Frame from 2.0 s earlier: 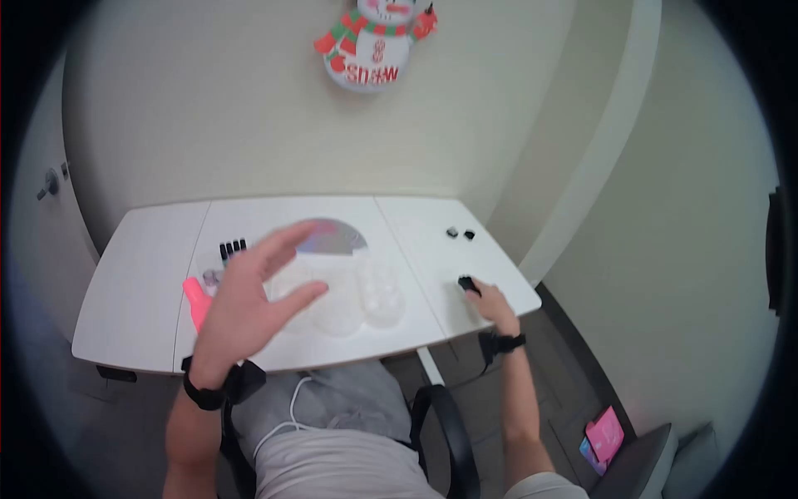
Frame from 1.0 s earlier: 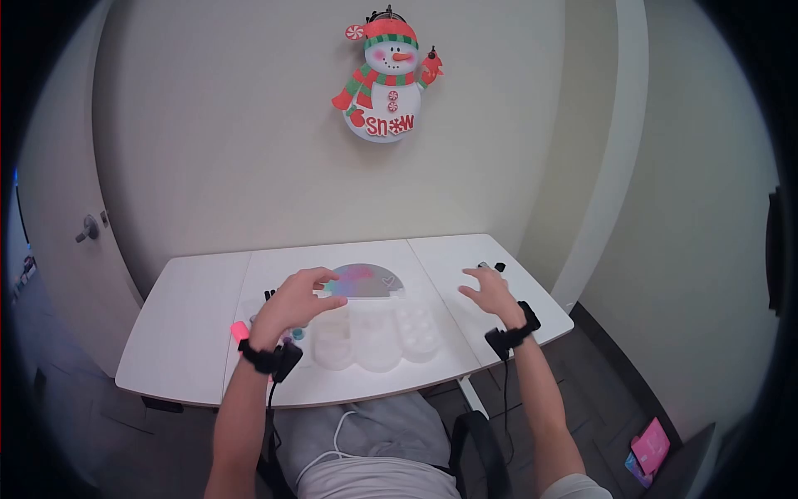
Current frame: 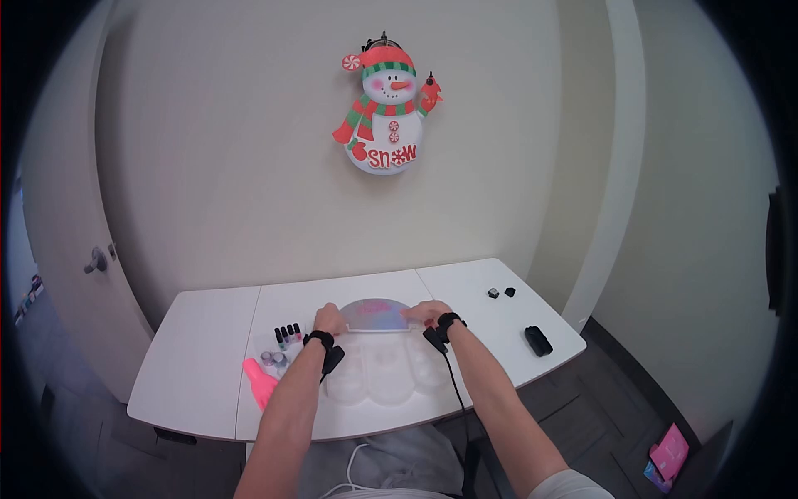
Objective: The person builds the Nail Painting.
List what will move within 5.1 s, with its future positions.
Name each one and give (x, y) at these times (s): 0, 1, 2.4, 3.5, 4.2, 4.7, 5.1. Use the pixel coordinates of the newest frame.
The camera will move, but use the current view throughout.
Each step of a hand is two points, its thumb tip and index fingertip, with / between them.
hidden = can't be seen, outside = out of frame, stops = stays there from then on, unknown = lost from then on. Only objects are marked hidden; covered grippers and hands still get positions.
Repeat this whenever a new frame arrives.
white organizer tray: (385, 369) (385, 369) (385, 369) (385, 369) (387, 359) stops
left hand: (344, 324)/(335, 318) (348, 322)/(340, 319) (342, 332)/(333, 328) (346, 332)/(340, 325) (382, 410)/(364, 372) (371, 401)/(351, 359) (292, 337)/(281, 321)
right hand: (399, 313)/(416, 319) (429, 324)/(428, 317) (431, 325)/(426, 318) (431, 334)/(435, 325) (424, 402)/(433, 363) unknown

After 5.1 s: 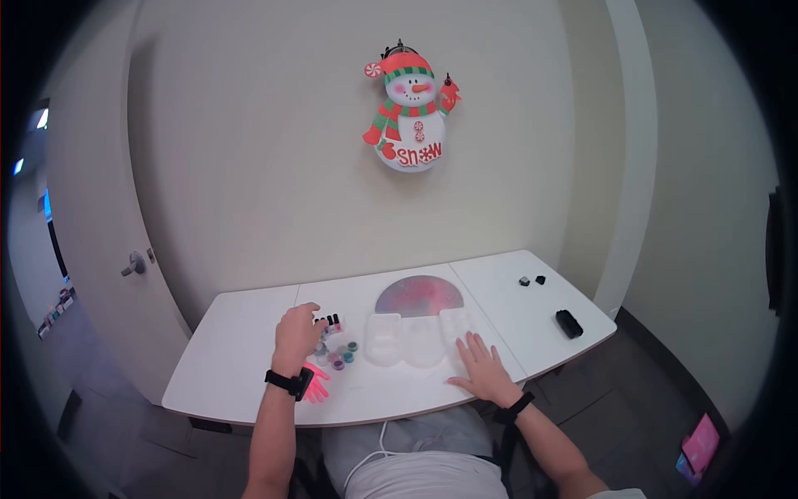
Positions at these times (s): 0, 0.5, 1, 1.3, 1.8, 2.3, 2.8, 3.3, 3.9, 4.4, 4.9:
left hand: (331, 321)/(320, 307) (320, 327)/(313, 313) (310, 332)/(306, 318) (294, 339)/(301, 329) (301, 345)/(308, 335) (297, 354)/(289, 339) (290, 353)/(290, 342) (298, 356)/(299, 349) stops
right hand: (449, 379)/(463, 337) (451, 357)/(453, 335) (412, 342)/(417, 339) (413, 416)/(407, 375) stops

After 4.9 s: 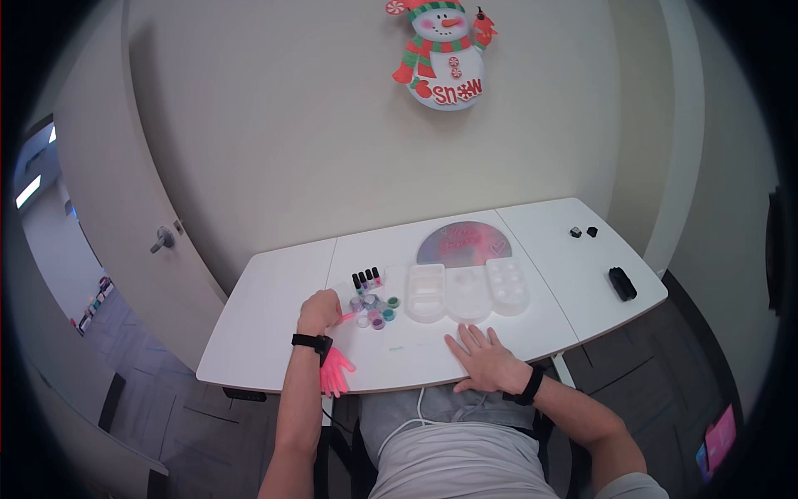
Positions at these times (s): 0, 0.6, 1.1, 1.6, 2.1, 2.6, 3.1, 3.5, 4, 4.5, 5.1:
pink practice hand: (333, 369) (328, 363) (334, 349) (349, 341) stops
thin pink nail file: (347, 318) (336, 331) (366, 311) (396, 291) (424, 272) (432, 268) (425, 281) stops
small silver glitter jar: (370, 301) (370, 301) (370, 301) (370, 301) (370, 301) (370, 301) (370, 301) (370, 301) (371, 302) (396, 298) (427, 292)
left hand: (333, 317)/(336, 312) (324, 335)/(318, 331) (328, 329)/(321, 326) (327, 317)/(320, 316) (411, 275)/(412, 270) (415, 259)/(417, 259) (371, 296)/(367, 285) (353, 298)/(351, 287) (356, 299)/(365, 294) (367, 301)/(369, 296) (418, 291)/(419, 287)

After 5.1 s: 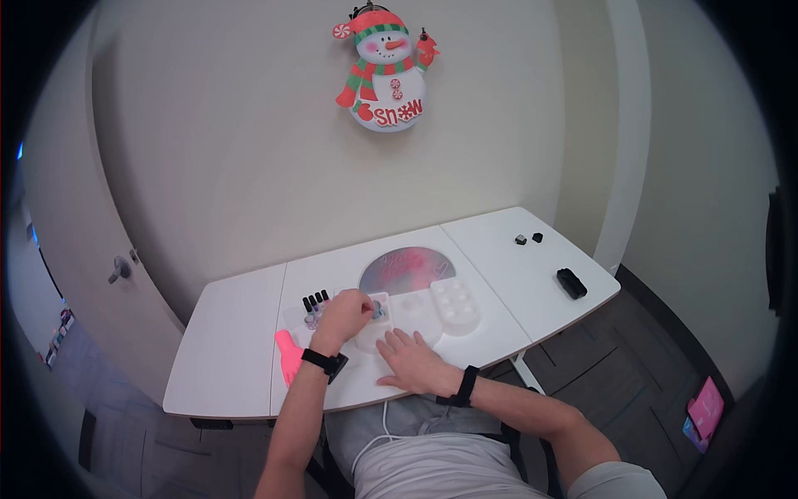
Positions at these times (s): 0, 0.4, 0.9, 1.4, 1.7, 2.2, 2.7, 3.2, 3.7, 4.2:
left hand: (368, 309)/(369, 305) (361, 305)/(360, 302) (315, 324)/(308, 317) (364, 312)/(360, 309) (365, 312)/(357, 311) (369, 317)/(362, 316) (334, 314)/(333, 307) (300, 298)/(297, 297) (303, 318)/(296, 309) (298, 329)/(295, 325)
right hand: (380, 377)/(382, 338) (378, 380)/(384, 339) (380, 390)/(384, 339) (383, 394)/(385, 339) (386, 396)/(385, 339) (387, 395)/(384, 338) (388, 394)/(383, 339) (389, 384)/(384, 340) stops

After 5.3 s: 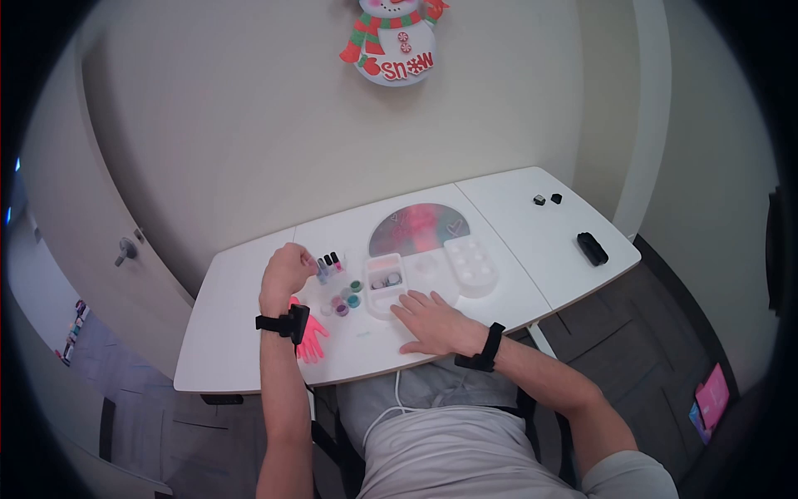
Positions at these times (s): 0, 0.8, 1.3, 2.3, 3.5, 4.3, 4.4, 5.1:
small clear glitter jar: (312, 266) (381, 272) stops
teal nail polish bottle: (318, 272) (318, 272) (318, 272) (318, 272) (322, 298) hidden hidden (383, 288)
left hand: (311, 270)/(307, 263) (366, 278)/(370, 261) (367, 291)/(384, 281) (363, 284)/(369, 280) (317, 274)/(313, 269) (313, 300)/(311, 287) (313, 299)/(312, 287) (381, 286)/(379, 278)
right hand: (404, 348)/(398, 304) (409, 345)/(397, 305) (409, 346)/(397, 305) (400, 328)/(397, 279) stops

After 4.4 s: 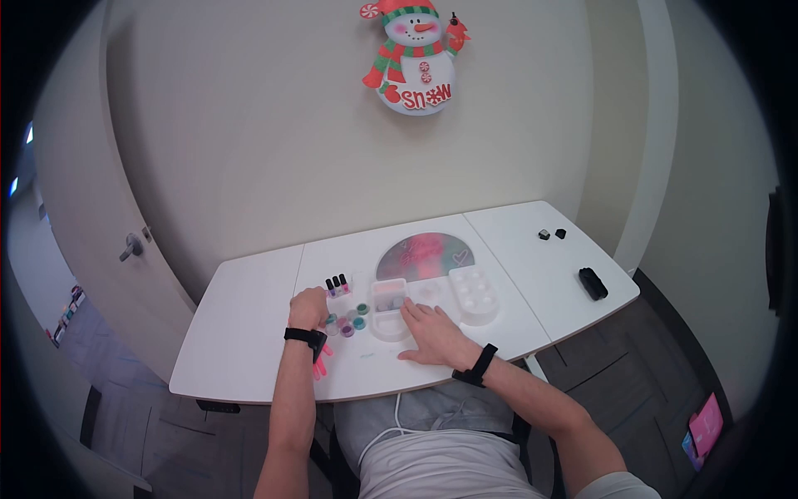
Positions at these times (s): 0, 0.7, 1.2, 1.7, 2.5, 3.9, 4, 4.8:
pink nail polish bottle: hidden (320, 296) (320, 296) (320, 296) (320, 296) (347, 293) (358, 300) (392, 313)
left hand: (318, 318)/(318, 306) (387, 310)/(386, 303) (402, 313)/(396, 303) (404, 316)/(395, 304) (321, 296)/(315, 283) (342, 295)/(343, 285) (353, 300)/(354, 289) (396, 320)/(393, 307)

